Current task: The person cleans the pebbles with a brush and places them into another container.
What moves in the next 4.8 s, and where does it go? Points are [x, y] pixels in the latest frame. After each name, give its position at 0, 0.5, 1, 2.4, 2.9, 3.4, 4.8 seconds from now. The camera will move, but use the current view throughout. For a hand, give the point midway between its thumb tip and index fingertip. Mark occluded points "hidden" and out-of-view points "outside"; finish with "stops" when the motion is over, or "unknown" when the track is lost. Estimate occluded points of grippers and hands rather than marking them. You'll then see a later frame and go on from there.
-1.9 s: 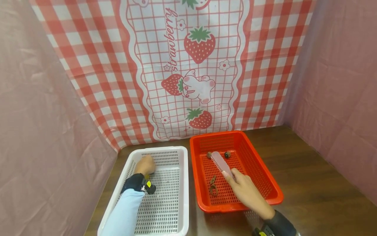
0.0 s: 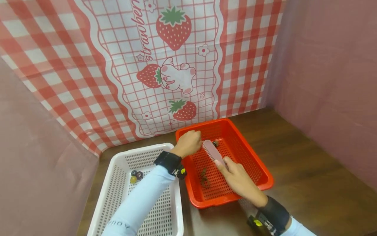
pink scrub brush: [214, 153] [213, 153] [213, 153] [209, 147] [206, 152] [207, 149] [207, 153]
grey-brown pebble: hidden hidden hidden [205, 155] [198, 150] hidden [198, 150]
left hand: [203, 141] [210, 144] [212, 144] [209, 148] [207, 148] unknown
right hand: [220, 165] [219, 165] [219, 164] [214, 160] [213, 162] stops

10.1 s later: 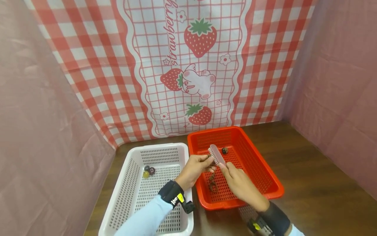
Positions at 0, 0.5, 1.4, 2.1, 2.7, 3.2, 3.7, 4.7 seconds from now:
grey-brown pebble: [211, 158] [210, 156] [206, 152] [207, 153] [210, 156] [208, 152] [207, 152] [214, 156]

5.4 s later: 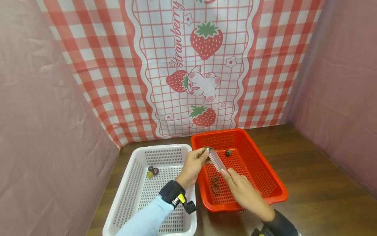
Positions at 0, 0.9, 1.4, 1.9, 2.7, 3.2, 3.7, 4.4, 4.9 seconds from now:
pink scrub brush: [217, 162] [223, 157] [222, 158] [222, 161] [219, 161] [223, 158] stops
grey-brown pebble: [208, 149] [217, 159] [215, 157] [212, 156] [209, 152] [213, 156] stops
left hand: [216, 152] [222, 159] [222, 157] [220, 157] [218, 154] [218, 155] [219, 154] [222, 157] [225, 164]

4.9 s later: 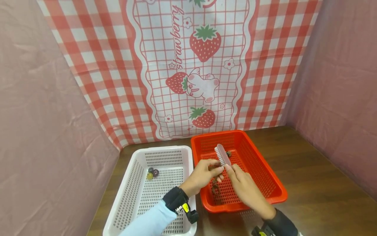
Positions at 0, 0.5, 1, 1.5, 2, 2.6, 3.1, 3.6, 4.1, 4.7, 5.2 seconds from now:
grey-brown pebble: [215, 157] [215, 156] [212, 154] [214, 154] [217, 158] [204, 152] [193, 150] [186, 150] [179, 151] [178, 153] [174, 156]
left hand: [225, 163] [222, 158] [219, 154] [218, 155] [221, 157] [209, 152] [197, 149] [190, 148] [183, 150] [180, 151] [177, 156]

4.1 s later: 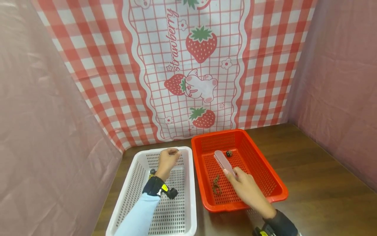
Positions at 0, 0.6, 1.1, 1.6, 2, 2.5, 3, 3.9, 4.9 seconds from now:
pink scrub brush: [224, 163] [223, 163] [223, 163] [223, 162] [223, 163] [223, 162] [224, 162] [250, 151] [246, 151]
grey-brown pebble: [178, 152] [177, 154] [174, 158] [169, 159] hidden hidden hidden [163, 171] [163, 171]
left hand: [183, 151] [180, 152] [178, 157] [173, 158] [170, 164] [167, 167] [165, 172] [230, 152] [235, 153]
right hand: [230, 174] [230, 174] [231, 174] [232, 175] [231, 174] [231, 175] [231, 175] [250, 166] [248, 166]

